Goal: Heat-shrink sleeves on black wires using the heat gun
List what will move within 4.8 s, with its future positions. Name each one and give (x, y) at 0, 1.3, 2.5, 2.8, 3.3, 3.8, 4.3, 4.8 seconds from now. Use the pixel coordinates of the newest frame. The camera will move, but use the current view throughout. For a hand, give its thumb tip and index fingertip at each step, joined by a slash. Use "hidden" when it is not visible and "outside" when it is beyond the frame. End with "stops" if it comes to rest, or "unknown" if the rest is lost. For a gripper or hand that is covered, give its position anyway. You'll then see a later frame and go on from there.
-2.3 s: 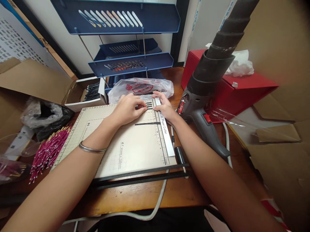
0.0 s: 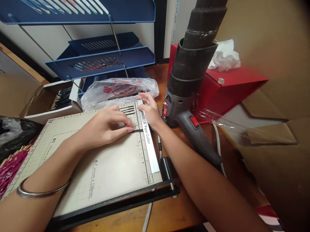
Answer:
black wire with sleeve: (133, 130) (129, 119) (130, 119) (130, 119) (130, 117) stops
left hand: (134, 127)/(132, 131) (128, 119)/(127, 122) (129, 119)/(128, 122) (129, 120)/(127, 122) (128, 117)/(127, 120) stops
right hand: (136, 106)/(138, 95) (136, 112)/(136, 94) (135, 115)/(132, 94) stops

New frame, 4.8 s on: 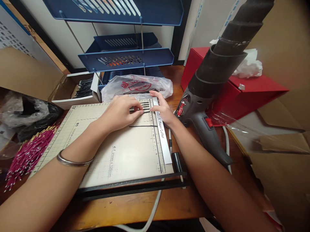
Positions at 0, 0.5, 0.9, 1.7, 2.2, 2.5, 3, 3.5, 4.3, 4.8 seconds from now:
left hand: (143, 110)/(141, 113) (142, 112)/(141, 114) (142, 111)/(140, 114) (143, 111)/(142, 113) (142, 110)/(140, 113) (142, 111)/(141, 114) (142, 111)/(141, 114) (143, 110)/(142, 114) (142, 111)/(141, 114) (149, 121)/(146, 122)

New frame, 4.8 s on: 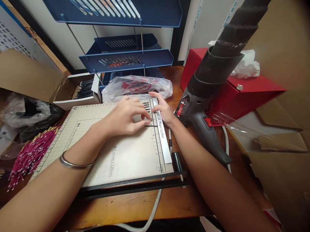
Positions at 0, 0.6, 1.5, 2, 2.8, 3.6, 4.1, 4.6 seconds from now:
black wire with sleeve: (146, 125) (144, 118) (143, 116) (143, 115) (143, 114) (143, 114) (144, 116) (143, 117)
left hand: (149, 121)/(147, 122) (144, 118)/(142, 121) (142, 115)/(141, 117) stops
right hand: (153, 110)/(149, 94) (153, 109)/(149, 94) (148, 115)/(148, 94) (151, 115)/(149, 94) stops

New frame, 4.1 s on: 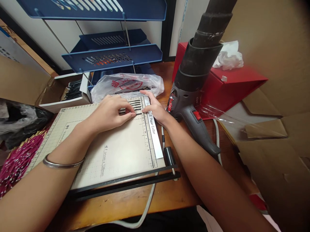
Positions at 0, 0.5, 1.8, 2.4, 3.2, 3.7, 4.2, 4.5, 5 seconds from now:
left hand: (135, 114)/(133, 116) (135, 113)/(133, 116) (135, 115)/(132, 118) (131, 110)/(130, 115) (132, 113)/(131, 115) stops
right hand: (143, 111)/(139, 92) (144, 110)/(139, 93) (139, 117)/(139, 117) (138, 115)/(137, 115) (142, 111)/(142, 91) stops

